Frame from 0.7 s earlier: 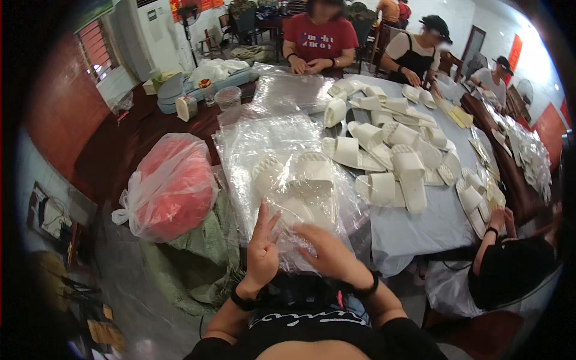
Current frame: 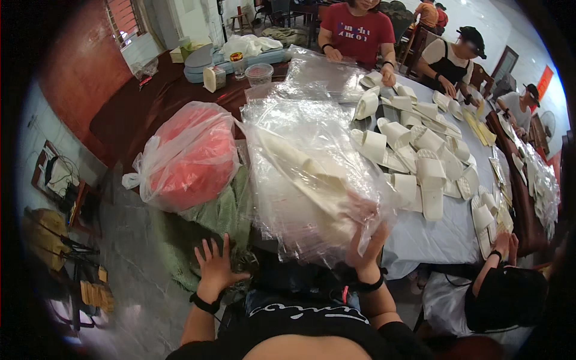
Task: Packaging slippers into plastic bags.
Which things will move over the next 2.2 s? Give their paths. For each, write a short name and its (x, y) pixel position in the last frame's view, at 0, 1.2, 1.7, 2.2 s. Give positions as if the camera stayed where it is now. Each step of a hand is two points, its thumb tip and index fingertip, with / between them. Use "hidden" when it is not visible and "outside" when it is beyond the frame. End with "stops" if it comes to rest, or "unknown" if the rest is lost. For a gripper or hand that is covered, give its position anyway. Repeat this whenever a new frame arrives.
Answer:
left hand: (246, 276)/(222, 235) (303, 234)/(300, 224) (305, 237)/(309, 219) (307, 238)/(304, 215)
right hand: (375, 210)/(360, 192) (407, 185)/(424, 178) (422, 193)/(439, 193) (441, 206)/(435, 194)

